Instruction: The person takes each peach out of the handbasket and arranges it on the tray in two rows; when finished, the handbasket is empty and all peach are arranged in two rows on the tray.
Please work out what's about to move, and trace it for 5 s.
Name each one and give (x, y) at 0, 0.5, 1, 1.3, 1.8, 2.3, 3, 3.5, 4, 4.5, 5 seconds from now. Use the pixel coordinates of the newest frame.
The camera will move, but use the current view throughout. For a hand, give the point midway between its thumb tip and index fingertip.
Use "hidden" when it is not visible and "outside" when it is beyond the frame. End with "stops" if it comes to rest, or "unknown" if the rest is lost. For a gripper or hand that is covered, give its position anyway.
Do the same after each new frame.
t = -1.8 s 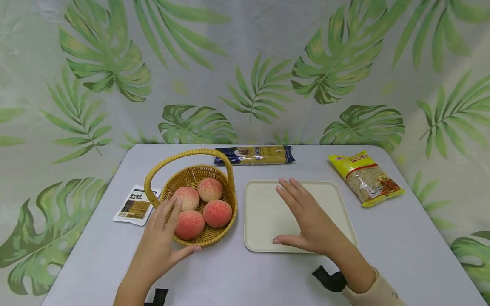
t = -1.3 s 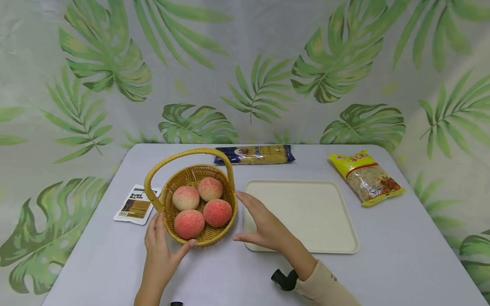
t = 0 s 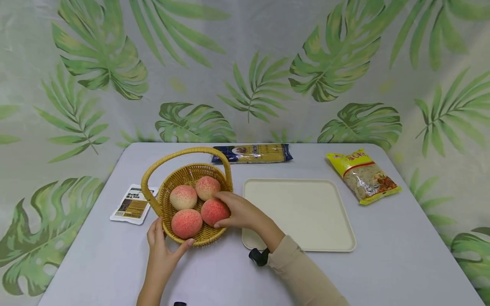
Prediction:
red-pink peach: (215, 212) (214, 212) (214, 210) (219, 205) (264, 186) (270, 191) stops
right hand: (217, 208) (213, 211) (214, 207) (220, 204) (264, 184) (270, 187) (269, 179) (226, 193) (206, 205) (197, 210) (193, 217)

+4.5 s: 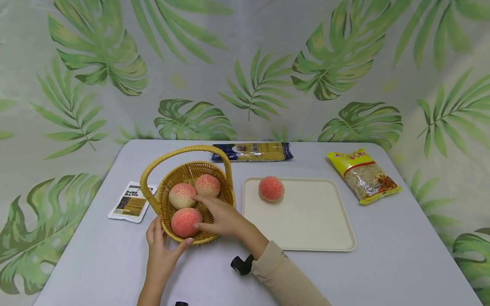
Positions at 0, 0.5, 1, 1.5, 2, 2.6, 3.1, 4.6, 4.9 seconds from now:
large pink peach: (186, 222) (186, 222) (187, 223) (187, 221) (197, 210) (273, 183) (305, 187) stops
right hand: (197, 209) (192, 216) (189, 219) (189, 218) (200, 206) (275, 181) (307, 183) (264, 179) (226, 187)

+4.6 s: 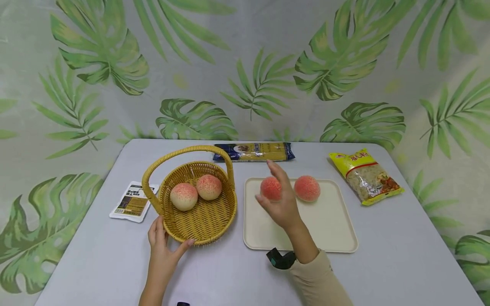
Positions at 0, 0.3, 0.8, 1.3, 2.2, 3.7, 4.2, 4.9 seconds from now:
speckled pink and cream peach: (209, 187) (209, 187) (209, 187) (208, 186) (206, 188) (268, 206) (275, 221) (274, 222)
right hand: (266, 180) (228, 188) (211, 187) (208, 183) (207, 185) (267, 207) (275, 218) (278, 215)

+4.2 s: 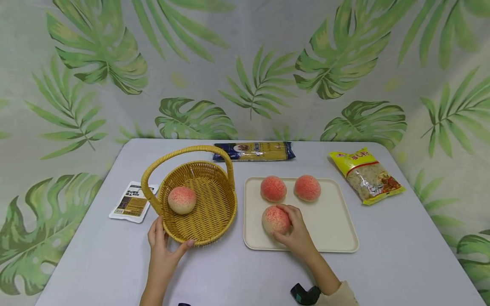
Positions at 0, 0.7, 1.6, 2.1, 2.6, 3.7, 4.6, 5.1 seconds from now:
cream peach with pink blush: (182, 200) (182, 200) (182, 200) (182, 200) (182, 200) (180, 205) (191, 203) (243, 197)
right hand: (276, 218) (278, 215) (211, 192) (199, 192) (192, 192) (183, 201) (194, 199) (248, 196)

